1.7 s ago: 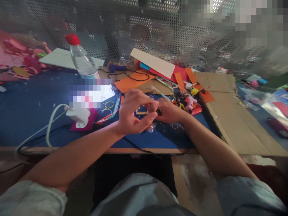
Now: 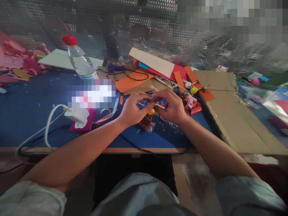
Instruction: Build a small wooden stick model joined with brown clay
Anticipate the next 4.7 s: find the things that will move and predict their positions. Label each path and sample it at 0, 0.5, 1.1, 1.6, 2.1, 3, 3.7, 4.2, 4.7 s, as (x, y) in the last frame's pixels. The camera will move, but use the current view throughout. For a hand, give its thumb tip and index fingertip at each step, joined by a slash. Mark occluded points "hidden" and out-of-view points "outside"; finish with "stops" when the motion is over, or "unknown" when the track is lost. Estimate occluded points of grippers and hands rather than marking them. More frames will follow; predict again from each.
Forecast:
right hand: (152, 104)/(151, 97) (150, 107)/(149, 98) (151, 106)/(148, 100) (151, 106)/(148, 100) (150, 108)/(146, 102) (149, 110)/(148, 99) stops

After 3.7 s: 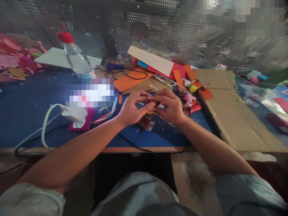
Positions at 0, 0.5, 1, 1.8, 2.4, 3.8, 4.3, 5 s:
small piece of brown clay: (156, 103) (155, 104) (154, 104) (154, 104) (154, 104) (151, 91) (150, 95) (149, 99)
left hand: (155, 104)/(154, 105) (153, 101)/(152, 105) (150, 102)/(152, 104) (156, 106)/(153, 107) (157, 107)/(154, 107) (151, 109)/(149, 93) (147, 107)/(149, 98) (147, 106)/(149, 96)
right hand: (148, 111)/(147, 99) (148, 110)/(146, 99) (149, 109)/(146, 99) (148, 108)/(146, 99) (149, 108)/(146, 102) (154, 99)/(154, 88) (152, 101)/(152, 95) (152, 103)/(152, 97)

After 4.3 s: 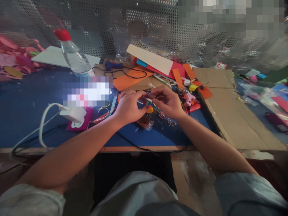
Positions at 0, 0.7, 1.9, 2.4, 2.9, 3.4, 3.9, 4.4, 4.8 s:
small piece of brown clay: (149, 94) (148, 98) (149, 98) (151, 98) (151, 100) (153, 102) (153, 105) stops
left hand: (146, 106)/(148, 97) (146, 105)/(148, 95) (149, 102)/(149, 92) (151, 101)/(149, 92) (151, 100)/(150, 91) (154, 104)/(152, 91) (156, 108)/(155, 91) (154, 102)/(154, 89) (153, 102)/(153, 89)
right hand: (151, 100)/(152, 94) (151, 102)/(151, 96) (152, 102)/(151, 96) (148, 104)/(147, 94) (147, 107)/(145, 96) (146, 107)/(144, 98) (147, 108)/(144, 105) (147, 109)/(146, 107) (148, 108)/(149, 107)

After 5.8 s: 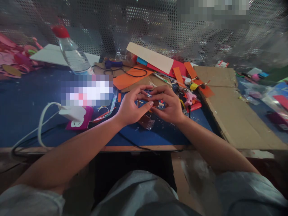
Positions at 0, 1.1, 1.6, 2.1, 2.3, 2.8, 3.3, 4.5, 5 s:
small piece of brown clay: (155, 104) (155, 105) (150, 100) (152, 96) (150, 95) (149, 96) (149, 98) (153, 97) (154, 97)
left hand: (152, 103)/(153, 89) (154, 107)/(155, 90) (150, 100)/(151, 90) (151, 103)/(152, 90) (148, 106)/(151, 90) (149, 105)/(151, 92) (148, 104)/(151, 94) (155, 98)/(153, 92) (154, 99)/(152, 95)
right hand: (148, 108)/(147, 101) (149, 104)/(147, 104) (149, 107)/(148, 96) (153, 98)/(151, 92) (152, 96)/(150, 91) (150, 102)/(152, 95) (152, 100)/(153, 97) (151, 102)/(153, 92) (153, 101)/(151, 96)

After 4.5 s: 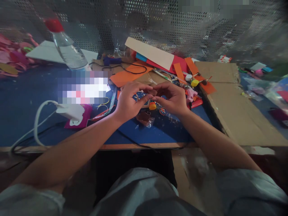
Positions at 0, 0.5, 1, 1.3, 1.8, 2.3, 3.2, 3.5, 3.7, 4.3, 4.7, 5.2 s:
small piece of brown clay: (153, 94) (153, 94) (153, 94) (152, 92) (152, 96) (150, 96) (152, 97) (152, 95) (151, 94) (159, 85) (152, 91) (149, 94)
left hand: (154, 95)/(153, 89) (154, 96)/(151, 91) (150, 94)/(148, 91) (148, 95)/(147, 92) (149, 99)/(146, 88) (149, 99)/(146, 88) (150, 97)/(148, 86) (151, 97)/(147, 86) (151, 97)/(147, 86) (150, 102)/(149, 87) (147, 104)/(150, 92) (147, 103)/(150, 92)
right hand: (151, 99)/(152, 89) (152, 98)/(151, 92) (150, 98)/(151, 88) (150, 97)/(151, 85) (148, 100)/(145, 89) (147, 101)/(144, 90) (147, 105)/(145, 91) (148, 104)/(147, 88) (149, 100)/(148, 89) (160, 83)/(159, 83) (153, 92)/(152, 90) (151, 99)/(152, 93)

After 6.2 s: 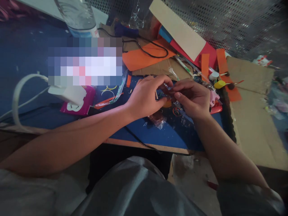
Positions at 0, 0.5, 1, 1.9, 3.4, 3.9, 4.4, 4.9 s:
right hand: (174, 95)/(173, 90) (172, 95)/(171, 93) (174, 95)/(172, 91) (171, 99)/(172, 93) (171, 98)/(168, 89) (176, 91)/(169, 88) (169, 88)/(168, 90) (167, 88)/(168, 88)

